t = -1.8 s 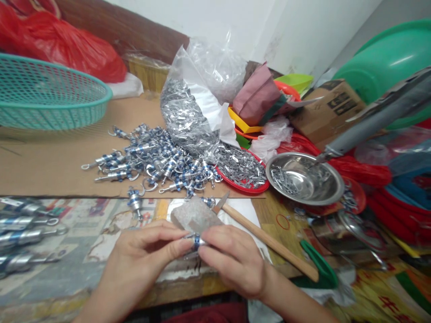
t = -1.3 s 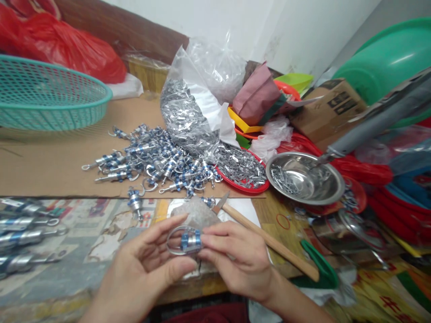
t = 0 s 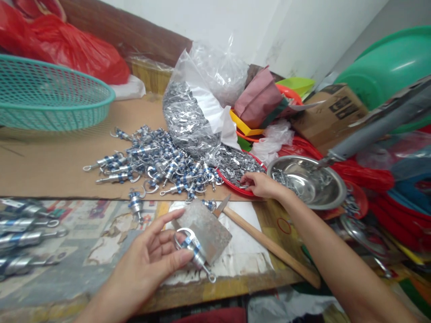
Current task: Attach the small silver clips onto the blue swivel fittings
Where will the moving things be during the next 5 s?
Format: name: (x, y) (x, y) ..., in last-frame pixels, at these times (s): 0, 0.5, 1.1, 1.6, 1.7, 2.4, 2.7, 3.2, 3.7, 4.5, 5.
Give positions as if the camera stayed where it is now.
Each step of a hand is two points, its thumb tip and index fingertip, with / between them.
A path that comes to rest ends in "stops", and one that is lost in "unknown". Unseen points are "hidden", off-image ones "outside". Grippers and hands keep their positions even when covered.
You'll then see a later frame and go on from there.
wooden-handled hammer: (261, 239) (261, 239) (261, 239) (261, 239) (261, 239) (261, 239) (261, 239) (261, 239) (258, 237) (260, 250) (255, 236)
blue and silver swivel fitting: (195, 251) (200, 252) (194, 256) (193, 256) (194, 256) (194, 252) (184, 251) (185, 246) (192, 253) (195, 253) (192, 258)
small silver clip: hidden (225, 208) (214, 223) (203, 238) (203, 238) hidden hidden hidden (197, 240) (198, 240) (194, 242)
left hand: (196, 244)/(184, 213) (197, 244)/(185, 213) (196, 246)/(187, 213) (195, 245)/(186, 213) (194, 245)/(185, 214) (193, 247)/(187, 216) (193, 246)/(188, 216) (195, 249)/(188, 217) (194, 245)/(186, 215) (196, 245)/(183, 212) (183, 245)/(173, 212)
right hand: (241, 185)/(242, 183) (227, 201)/(220, 204) (201, 239)/(191, 240) (245, 230)/(242, 214) (251, 233)/(247, 216) (222, 231)/(207, 229) (203, 250)/(190, 244) (204, 253)/(190, 249) (254, 235)/(250, 222) (282, 283)/(263, 256) (259, 242)/(248, 221)

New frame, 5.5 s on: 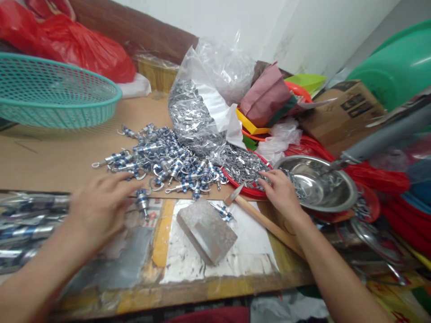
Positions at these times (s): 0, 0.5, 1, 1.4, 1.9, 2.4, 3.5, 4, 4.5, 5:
blue and silver swivel fitting: (142, 201) (142, 211) (200, 229) (198, 230) (195, 236) (202, 235) (199, 241) (203, 257) (201, 252) (199, 254)
left hand: (143, 202)/(157, 195) (142, 212)/(147, 209) (197, 233)/(208, 219) (197, 232)/(194, 198) (197, 234)/(204, 233) (193, 234)/(199, 234) (195, 242)/(191, 219) (196, 241)/(192, 213) (198, 244)/(183, 214) (198, 241)/(184, 213)
right hand: (258, 183)/(256, 178) (251, 174)/(251, 177) (216, 217)/(207, 220) (208, 224)/(198, 226) (203, 233)/(195, 240) (216, 243)/(207, 240) (209, 258)/(198, 252) (252, 182)/(243, 179) (226, 215)/(212, 217) (197, 239)/(185, 239)

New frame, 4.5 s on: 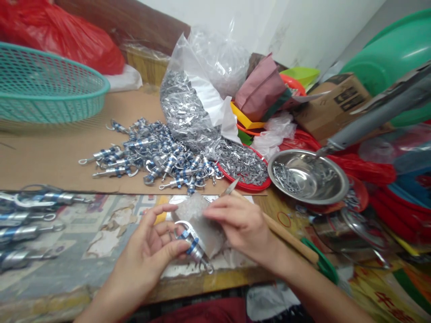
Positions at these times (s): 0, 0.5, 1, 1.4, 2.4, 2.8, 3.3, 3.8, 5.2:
wooden-handled hammer: (271, 223) (271, 223) (260, 214) (256, 228) (259, 218) stops
blue and silver swivel fitting: (194, 246) (193, 248) (193, 247) (194, 245) (202, 243) (201, 242) (194, 238) (197, 239) (195, 248)
left hand: (192, 238)/(177, 209) (191, 235)/(178, 208) (191, 235)/(177, 209) (193, 234)/(177, 206) (195, 238)/(200, 241) (191, 242)/(201, 237) (193, 239)/(203, 226) (190, 235)/(197, 242) (192, 238)/(179, 201)
right hand: (220, 208)/(206, 211) (191, 233)/(178, 234) (250, 211)/(250, 203) (262, 250)/(249, 221) (243, 174)/(241, 173) (244, 175)/(239, 167) (203, 238)/(193, 245) (215, 259)/(198, 253) (245, 178)/(237, 166)

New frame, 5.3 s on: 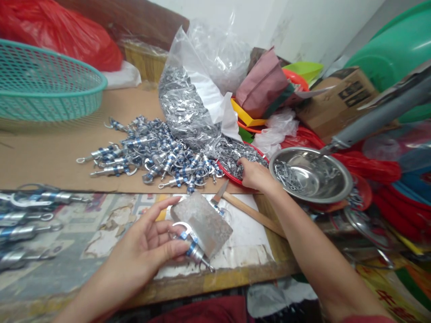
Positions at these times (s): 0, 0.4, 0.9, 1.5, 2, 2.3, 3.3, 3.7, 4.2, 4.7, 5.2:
wooden-handled hammer: (257, 216) (257, 216) (257, 216) (259, 216) (233, 240) (246, 208) (251, 219) stops
blue and silver swivel fitting: (193, 249) (192, 250) (189, 246) (193, 249) (193, 249) (194, 249) (198, 236) (195, 238) (195, 237) (193, 239) (196, 255)
left hand: (190, 239)/(178, 200) (191, 239)/(179, 201) (192, 239)/(181, 202) (191, 239)/(180, 203) (190, 238)/(177, 200) (190, 238)/(189, 237) (189, 235)/(199, 225) (187, 235)/(200, 229) (187, 234)/(195, 237) (193, 241)/(194, 227) (195, 244)/(186, 222)
right hand: (245, 177)/(238, 165) (219, 202)/(212, 202) (203, 252)/(186, 242) (254, 222)/(251, 211) (251, 247)/(226, 224) (239, 207)/(234, 195) (211, 211)/(209, 218) (209, 231)/(200, 240) (209, 254)/(196, 253) (204, 248)/(196, 244) (248, 178)/(247, 174)

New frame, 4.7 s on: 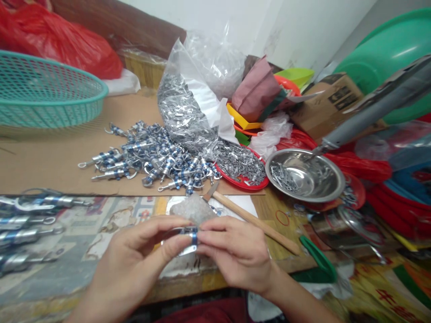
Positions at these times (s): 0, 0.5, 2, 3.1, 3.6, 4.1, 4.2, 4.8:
wooden-handled hammer: (248, 217) (248, 217) (248, 217) (247, 234) (251, 210) (258, 222) stops
blue and silver swivel fitting: (191, 237) (195, 252) (189, 243) (192, 246) (130, 240) (60, 233) stops
blue and silver swivel fitting: (114, 174) (114, 174) (114, 174) (114, 174) (114, 174) (116, 172) (123, 176) (187, 222)
left hand: (191, 239)/(192, 225) (194, 242)/(184, 222) (190, 245)/(177, 226) (192, 246)/(174, 227) unknown
right hand: (202, 246)/(194, 241) (246, 179)/(244, 175) (203, 274)/(186, 260) (267, 251)/(242, 231) (252, 222)/(243, 203) (247, 187)/(242, 184) (240, 178)/(239, 172) (237, 168)/(233, 168)

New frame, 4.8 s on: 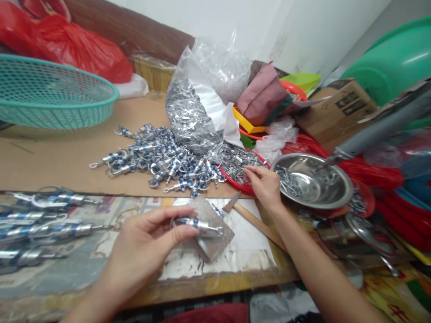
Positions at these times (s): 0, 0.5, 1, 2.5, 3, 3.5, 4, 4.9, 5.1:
blue and silver swivel fitting: (195, 224) (199, 236) (199, 236) (195, 253) (202, 250) (200, 252) (196, 250) stops
left hand: (196, 223)/(193, 211) (205, 241)/(203, 224) (194, 234)/(194, 234) (187, 241)/(191, 248) (199, 235)/(185, 209) (193, 234)/(181, 203) (193, 236)/(183, 206) stops
right hand: (242, 171)/(238, 171) (209, 238)/(199, 248) (212, 251)/(203, 244) (210, 261)/(194, 258) (245, 191)/(236, 190) (242, 178)/(241, 171) (211, 225)/(202, 225) (201, 234)/(190, 233) (202, 232)/(198, 236)

